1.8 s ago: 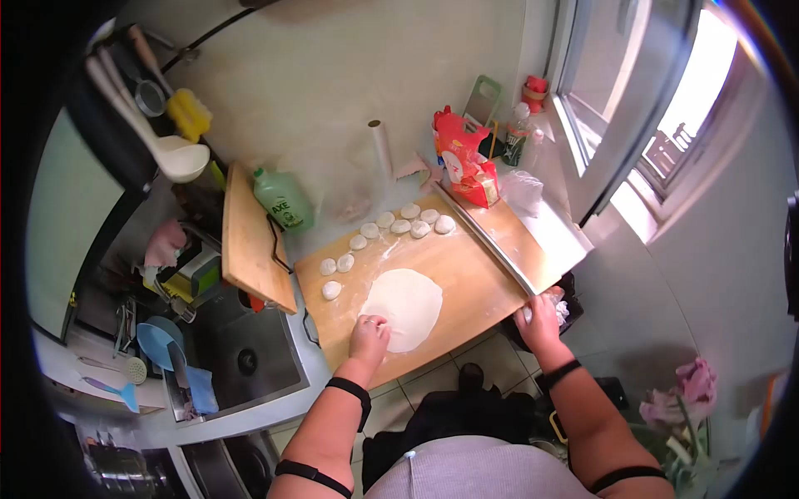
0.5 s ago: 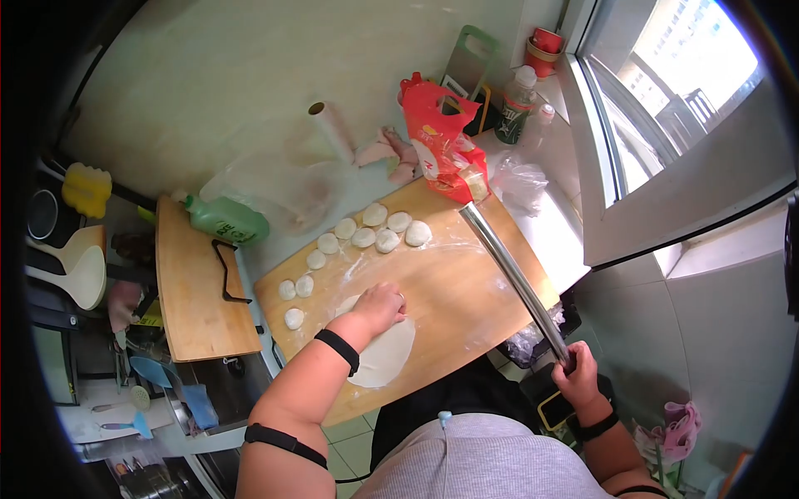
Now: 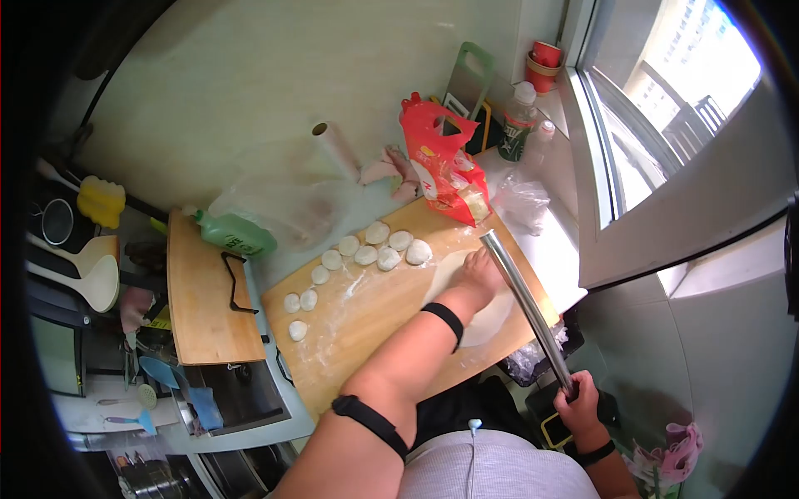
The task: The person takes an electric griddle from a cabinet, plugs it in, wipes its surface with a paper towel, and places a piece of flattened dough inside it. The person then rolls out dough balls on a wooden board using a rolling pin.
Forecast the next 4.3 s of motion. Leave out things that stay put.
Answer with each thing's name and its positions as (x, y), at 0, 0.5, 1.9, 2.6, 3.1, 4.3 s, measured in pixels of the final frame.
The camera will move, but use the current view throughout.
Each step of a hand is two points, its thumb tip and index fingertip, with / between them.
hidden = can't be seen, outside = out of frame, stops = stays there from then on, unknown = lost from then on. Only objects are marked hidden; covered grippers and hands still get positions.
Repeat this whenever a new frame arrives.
large flat dough sheet: (476, 306) (492, 281) stops
steel rolling pin: (529, 312) (497, 301) (460, 306) (506, 314) (425, 331) (368, 373)
small dough piece: (388, 258) hidden (362, 338) hidden hidden (355, 372)
left hand: (497, 271)/(497, 263) (394, 290)/(392, 283) (360, 352)/(350, 344) (396, 308)/(376, 280) (366, 321)/(359, 293) (344, 374)/(341, 368)
right hand: (563, 391)/(572, 382) (551, 369)/(557, 358) (477, 383)/(485, 376) (501, 393)/(510, 390) (475, 381)/(476, 369) (372, 378)/(358, 357)

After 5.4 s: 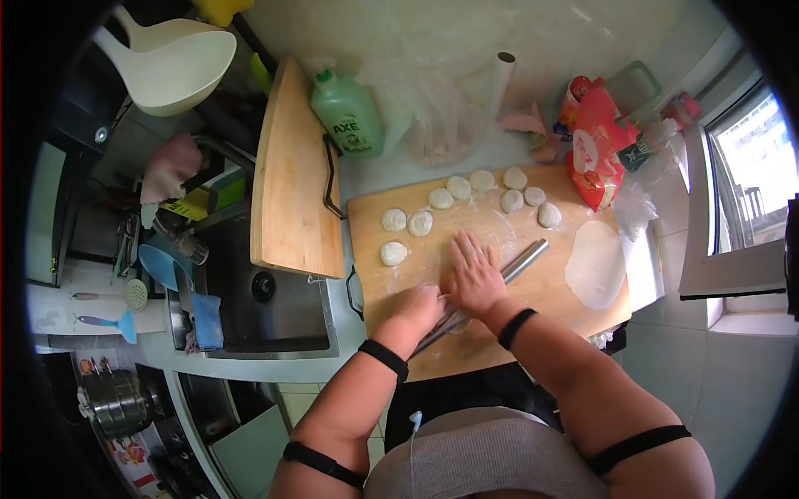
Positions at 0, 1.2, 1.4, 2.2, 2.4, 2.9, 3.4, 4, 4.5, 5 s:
steel rolling pin: (474, 299) (477, 297) (474, 303) (479, 327) (484, 329) (478, 327) (465, 295) (467, 300) (489, 335) (473, 324)
small dough piece: (454, 319) (465, 326) (463, 326) (446, 327) (450, 332) (442, 327) (447, 330) (445, 330) (446, 340) (440, 334)
left hand: (446, 301)/(435, 301) (455, 305)/(440, 306) (444, 304)/(434, 304) (435, 311)/(430, 310) (439, 327)/(438, 327) (433, 308)/(427, 307) (442, 304)/(431, 305) (442, 309)/(433, 304) (425, 325)/(420, 321) (429, 312)/(425, 311)
right hand: (459, 277)/(460, 244) (445, 276)/(454, 239) (449, 276)/(459, 240) (474, 313)/(480, 275) (483, 322)/(489, 284) (471, 318)/(477, 279) (426, 267)/(435, 230) (432, 281)/(442, 242) (484, 337)/(487, 299) (456, 311)/(461, 271)

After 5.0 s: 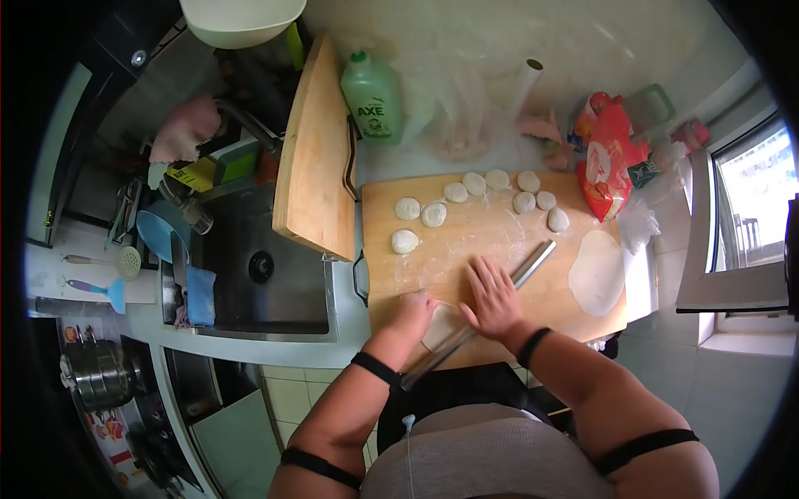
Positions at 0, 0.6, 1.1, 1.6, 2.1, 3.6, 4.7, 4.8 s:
steel rolling pin: (481, 318) (474, 292) (482, 317) (493, 331) (473, 301) (494, 298) (480, 247) (480, 247)
small dough piece: (444, 327) (443, 323) (443, 329) (440, 328) (446, 332) (436, 267) (465, 312) (461, 314)
left hand: (435, 304)/(430, 303) (441, 300)/(433, 300) (439, 318)/(433, 312) (425, 302)/(419, 302) (435, 305)/(427, 303) (426, 259)/(423, 253) (453, 302)/(455, 299) (450, 305)/(449, 301)
right hand: (464, 304)/(473, 265) (439, 272)/(451, 235) (468, 307)/(477, 269) (492, 343)/(497, 304) (440, 283)/(450, 244) (508, 304)/(501, 298) (613, 166)/(610, 164) (605, 168)/(604, 167)

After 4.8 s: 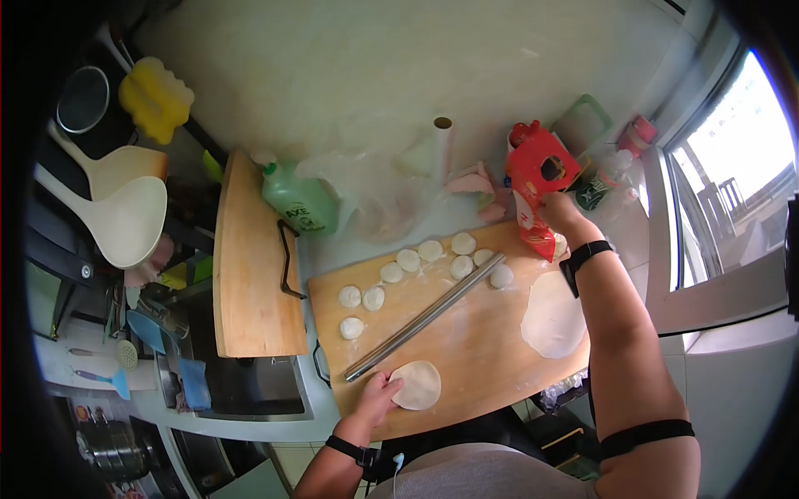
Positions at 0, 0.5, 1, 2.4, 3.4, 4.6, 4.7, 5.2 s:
small dough piece: (415, 385) (415, 388) (414, 387) (368, 406) (368, 411) (409, 360) stops
left hand: (401, 380)/(402, 374) (397, 385)/(396, 382) (396, 385)/(396, 382) (353, 416)/(357, 396) (355, 417)/(360, 399) (371, 418)/(370, 406) (371, 418)/(370, 406) (366, 396)/(363, 386)
right hand: (541, 208)/(541, 206) (536, 197)/(535, 196) (552, 207)/(553, 203) (488, 310)/(479, 306) (432, 413)/(417, 395) (426, 394)/(408, 374) (441, 391)/(426, 367) (430, 347)/(435, 337)

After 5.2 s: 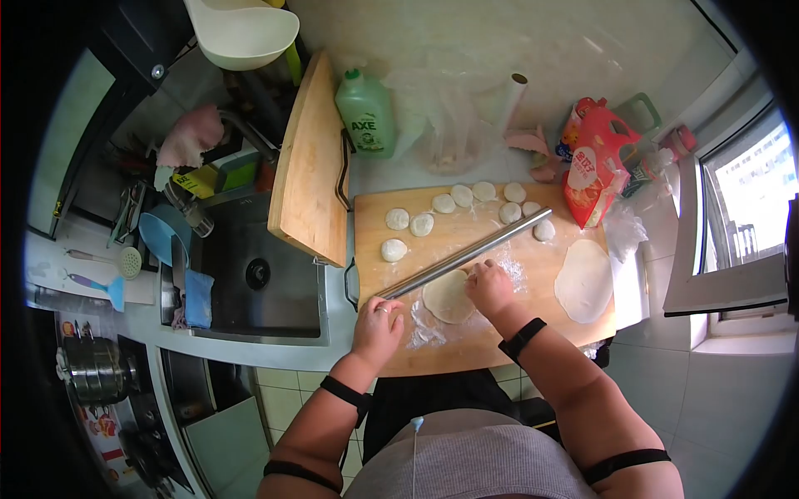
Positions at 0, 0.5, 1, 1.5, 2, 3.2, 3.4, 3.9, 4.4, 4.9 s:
steel rolling pin: (463, 256) (463, 256) (463, 256) (463, 256) (463, 256) (463, 317) (460, 312) (460, 303) (459, 276) (461, 269)
small dough piece: (449, 296) (478, 283) (469, 295) (446, 302) (443, 316) (455, 298) stops
left hand: (400, 320)/(399, 309) (397, 339)/(396, 330) (399, 345)/(399, 337) (408, 352)/(409, 345) (397, 338)/(394, 329) (409, 334)/(412, 316) (419, 324)/(417, 292) (430, 325)/(418, 282) (434, 282)/(427, 246) (518, 318)/(513, 316)
right hand: (472, 282)/(478, 273) (475, 303)/(476, 295) (462, 324)/(459, 315) (440, 328)/(438, 321) (463, 308)/(466, 304) (503, 314)/(501, 302) (483, 311)/(487, 279) (482, 297)/(489, 260) (486, 261)/(497, 230) (603, 307)/(608, 313)

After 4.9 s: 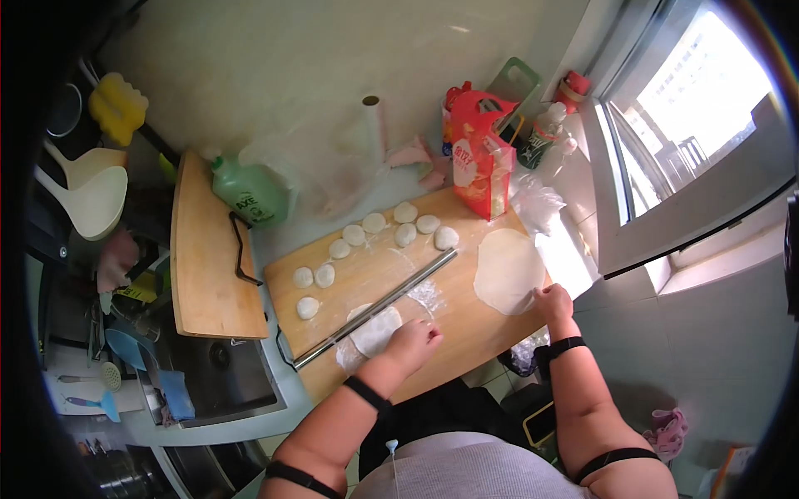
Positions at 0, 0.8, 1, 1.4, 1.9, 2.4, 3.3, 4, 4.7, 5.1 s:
large flat dough sheet: (508, 269) (508, 272) (508, 271) (475, 281) (326, 446) outside outside outside hidden hidden
left hand: (438, 336)/(433, 335) (490, 285)/(476, 287) (494, 298)/(481, 297) (464, 293)/(470, 272) outside/(292, 469) outside outside unknown
right hand: (538, 290)/(547, 294) (542, 286)/(547, 288) (539, 285)/(545, 285) (520, 277)/(523, 281) (322, 437)/(289, 430) outside unknown

